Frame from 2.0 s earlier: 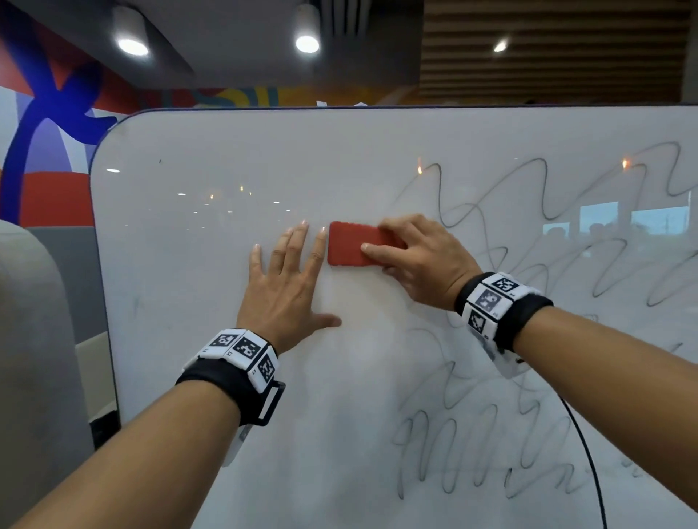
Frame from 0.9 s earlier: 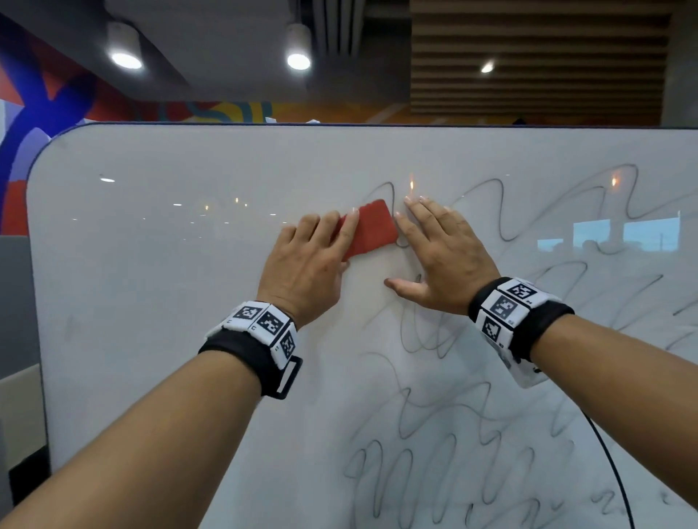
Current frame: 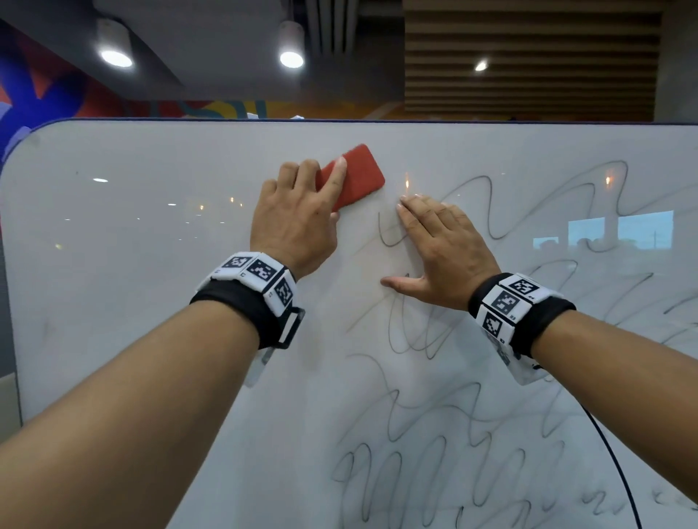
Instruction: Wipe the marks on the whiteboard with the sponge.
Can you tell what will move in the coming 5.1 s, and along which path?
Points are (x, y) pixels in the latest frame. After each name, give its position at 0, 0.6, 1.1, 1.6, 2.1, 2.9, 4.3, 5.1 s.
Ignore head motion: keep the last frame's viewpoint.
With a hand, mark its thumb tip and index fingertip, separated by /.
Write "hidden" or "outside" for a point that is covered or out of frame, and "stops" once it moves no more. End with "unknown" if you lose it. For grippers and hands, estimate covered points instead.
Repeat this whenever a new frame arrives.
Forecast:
red sponge eraser: (349, 179) (366, 226) (361, 233) (366, 261) (367, 291) (360, 312) (380, 390) (380, 414)
left hand: (333, 215)/(334, 159) (339, 256)/(360, 211) (332, 260)/(354, 215) (338, 290)/(361, 245) (338, 313)/(362, 271) (336, 341)/(358, 298) (350, 408)/(378, 370) (345, 428)/(382, 395)
right hand: (385, 276)/(406, 207) (389, 279)/(414, 209) (390, 285)/(413, 212) (385, 310)/(407, 230) (393, 329)/(406, 238) (404, 352)/(409, 260) (417, 409)/(409, 319) (417, 425)/(410, 341)

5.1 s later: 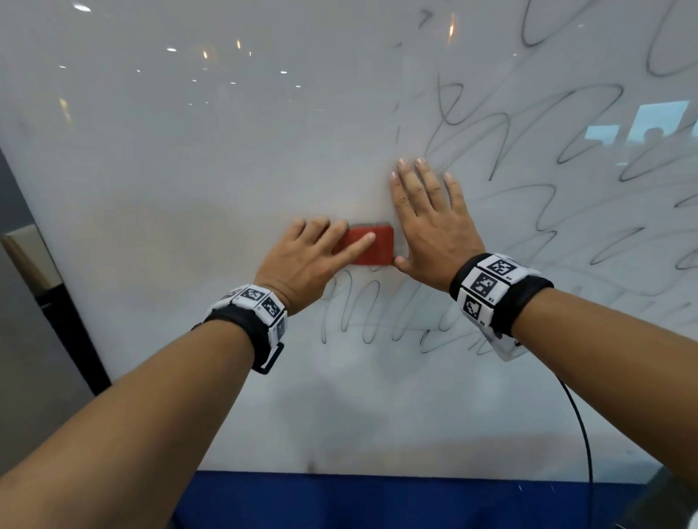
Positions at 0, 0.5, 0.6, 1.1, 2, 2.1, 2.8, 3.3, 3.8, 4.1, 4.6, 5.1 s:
red sponge eraser: (362, 245) (357, 275) (356, 264) (354, 254) (353, 279) (353, 300) (352, 326) (345, 315) (328, 337) (329, 315) (336, 324) (361, 344)
left hand: (328, 256)/(366, 228) (324, 279)/(362, 260) (322, 269)/(360, 247) (321, 266)/(355, 238) (322, 289)/(355, 266) (321, 303)/(358, 285) (320, 324)/(356, 315) (322, 326)/(342, 291) (277, 345)/(299, 278) (276, 340)/(300, 279) (290, 312)/(320, 265) (303, 311)/(329, 254)
right hand: (398, 260)/(402, 176) (396, 262)/(401, 181) (396, 262)/(400, 181) (397, 292)/(391, 217) (397, 291)/(391, 218) (396, 291)/(392, 218) (398, 311)/(381, 252) (367, 344)/(355, 288) (362, 331)/(338, 321) (362, 313)/(341, 297) (369, 325)/(349, 310) (397, 340)/(373, 327)

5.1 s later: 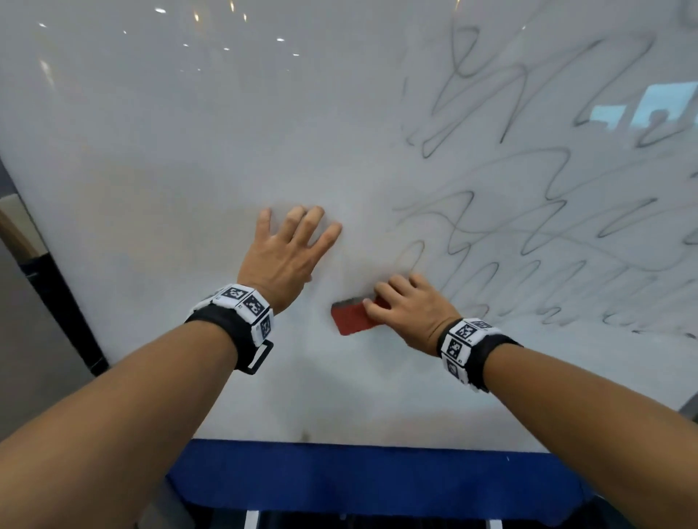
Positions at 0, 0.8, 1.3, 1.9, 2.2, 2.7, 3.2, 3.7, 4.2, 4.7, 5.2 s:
red sponge eraser: (359, 314) (370, 259) (388, 188) (392, 171) (392, 154) (407, 97) (414, 43) (435, 1) outside outside outside
left hand: (300, 279)/(328, 220) (329, 209)/(353, 165) (332, 177)/(346, 125) (336, 172)/(341, 81) (332, 154)/(338, 81) (354, 137)/(342, 11) (368, 126)/outside (397, 100)/outside (395, 101)/outside (405, 94)/outside (414, 81)/outside
right hand: (395, 311)/(372, 298) (406, 264)/(385, 239) (418, 213)/(407, 170) (425, 189)/(410, 144) (424, 183)/(413, 133) (435, 135)/(431, 73) (434, 95)/(444, 27) (463, 45)/outside (453, 34)/outside outside outside

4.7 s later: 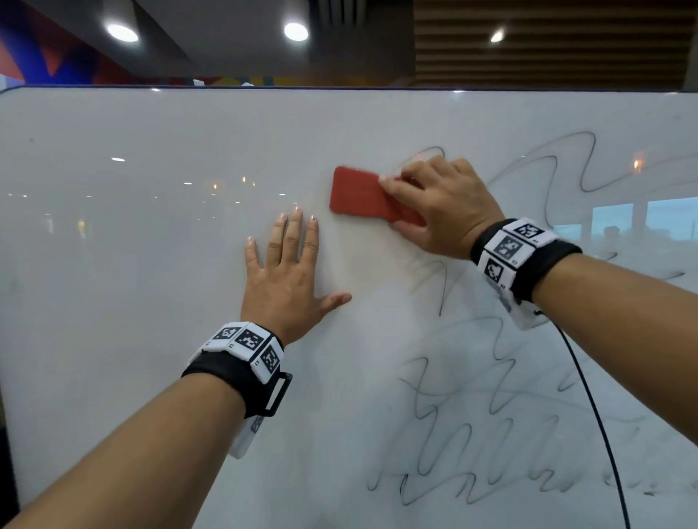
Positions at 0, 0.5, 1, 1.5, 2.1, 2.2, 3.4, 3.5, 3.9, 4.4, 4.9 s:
red sponge eraser: (371, 196) (394, 149) (373, 210) (395, 225) (415, 190) (415, 192) (402, 235) (417, 262) (418, 272) (422, 243) (436, 225)
left hand: (349, 289)/(307, 217) (355, 280)/(320, 227) (358, 285)/(324, 218) (383, 249)/(380, 201) (401, 221)/(390, 174) (399, 223)/(391, 175) (384, 268)/(381, 220) (389, 284)/(399, 236) (390, 288)/(402, 243) (395, 261)/(407, 212) (409, 251)/(414, 200)
right hand: (399, 220)/(392, 175) (418, 181)/(416, 137) (406, 237)/(394, 199) (407, 252)/(399, 208) (451, 244)/(469, 178) (450, 245)/(470, 180) (464, 286)/(476, 206) (464, 286)/(476, 207) (464, 286)/(476, 207) (465, 290)/(475, 211) (465, 292)/(482, 221)

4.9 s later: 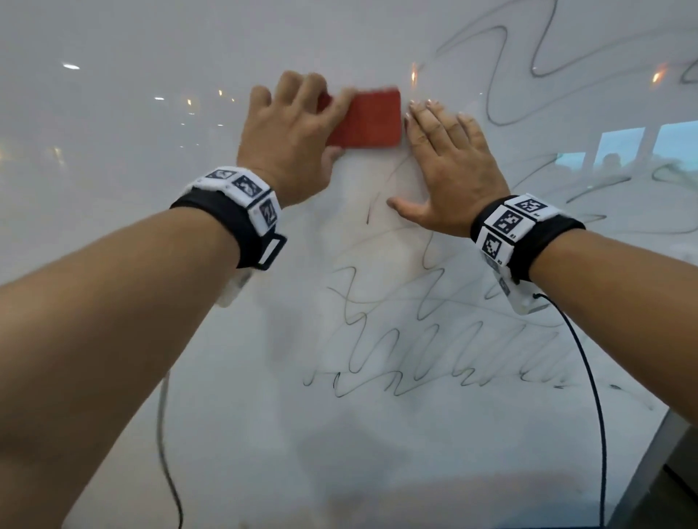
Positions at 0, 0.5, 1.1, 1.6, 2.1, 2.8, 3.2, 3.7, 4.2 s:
red sponge eraser: (361, 119) (356, 184) (353, 220) (346, 227) (337, 234) (333, 267) (323, 260) (334, 318) (335, 350)
left hand: (331, 150)/(336, 86) (329, 206)/(337, 151) (322, 234)/(341, 187) (321, 245)/(331, 196) (314, 260)/(321, 212) (308, 286)/(322, 243) (302, 285)/(309, 239) (299, 321)/(326, 291) (302, 349)/(327, 324)
right hand: (394, 198)/(416, 115) (403, 221)/(417, 141) (384, 249)/(402, 172) (380, 253)/(401, 174) (390, 267)/(399, 185) (383, 296)/(375, 232) (394, 296)/(375, 235) (378, 317)/(368, 253) (380, 321)/(367, 261)

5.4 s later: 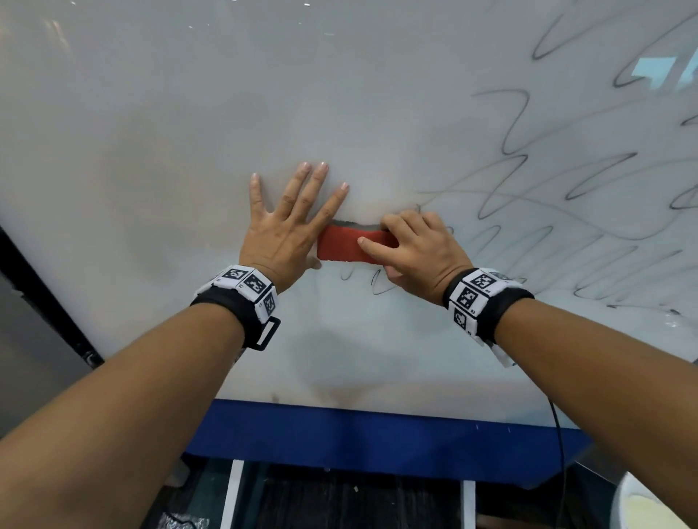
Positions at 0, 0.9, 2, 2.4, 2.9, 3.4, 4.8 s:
red sponge eraser: (356, 242) (369, 235) (356, 260) (345, 270) (370, 255) (381, 247) (409, 258)
left hand: (312, 269)/(338, 183) (308, 265)/(332, 190) (316, 267)/(308, 211) (307, 273)/(308, 211) (313, 271)/(308, 215) (348, 244)/(330, 186) (330, 261)/(327, 194)
right hand: (397, 261)/(367, 236) (393, 265)/(386, 230) (357, 291)/(373, 262) (342, 298)/(360, 271) (356, 279)/(381, 261) (380, 276)/(395, 249) (396, 285)/(422, 267)

